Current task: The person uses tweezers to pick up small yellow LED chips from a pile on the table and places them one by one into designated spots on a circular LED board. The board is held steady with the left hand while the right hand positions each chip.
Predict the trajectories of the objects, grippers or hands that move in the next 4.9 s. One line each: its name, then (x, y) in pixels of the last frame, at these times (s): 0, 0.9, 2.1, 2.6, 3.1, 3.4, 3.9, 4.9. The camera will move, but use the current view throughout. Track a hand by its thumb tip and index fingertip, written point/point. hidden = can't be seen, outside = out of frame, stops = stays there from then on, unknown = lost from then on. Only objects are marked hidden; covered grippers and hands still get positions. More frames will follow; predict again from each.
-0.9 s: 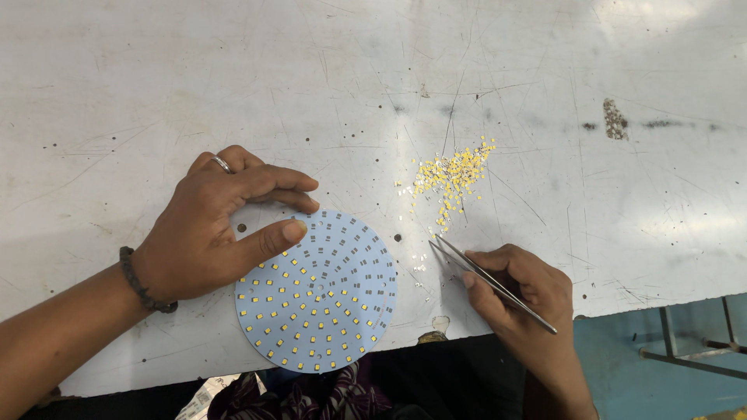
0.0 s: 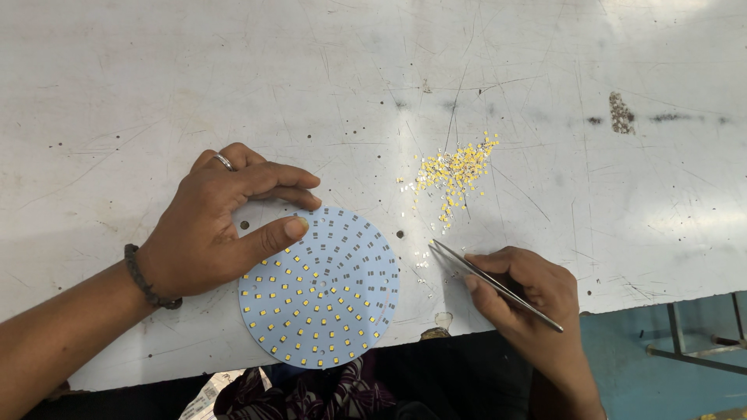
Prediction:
metal tweezers: (497, 286) (455, 363) (522, 216) (589, 264) (495, 289) (557, 109) (545, 239) (516, 299)
pile of yellow LED chips: (455, 170) (455, 170) (449, 168) (448, 190) (443, 192) (444, 178) stops
left hand: (307, 235)/(314, 190) (307, 230)/(305, 186) (319, 225)/(321, 181) (328, 231)/(328, 187) (324, 233)/(324, 191) (325, 235)/(327, 191) (331, 230)/(327, 190) (322, 231)/(322, 189)
right hand: (471, 278)/(476, 264) (422, 348)/(434, 339) (508, 216)/(502, 216) (567, 253)/(560, 255) (482, 304)/(480, 304) (542, 107)/(536, 117) (544, 232)/(533, 233) (485, 291)/(490, 280)

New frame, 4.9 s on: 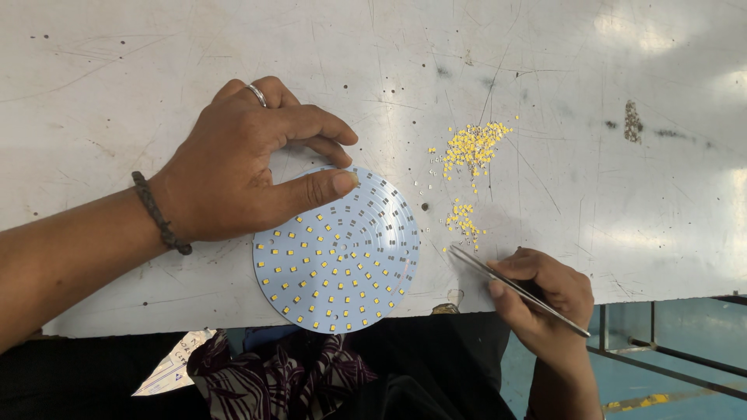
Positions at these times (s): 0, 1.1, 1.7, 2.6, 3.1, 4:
metal tweezers: (521, 292) (488, 319) (523, 283) (482, 320) (520, 306) (503, 287)
right hand: (490, 280)/(496, 270) (453, 315)/(464, 300) (496, 271)/(500, 263) (446, 313)/(457, 299) (478, 287)/(484, 283) (475, 279)/(484, 268)

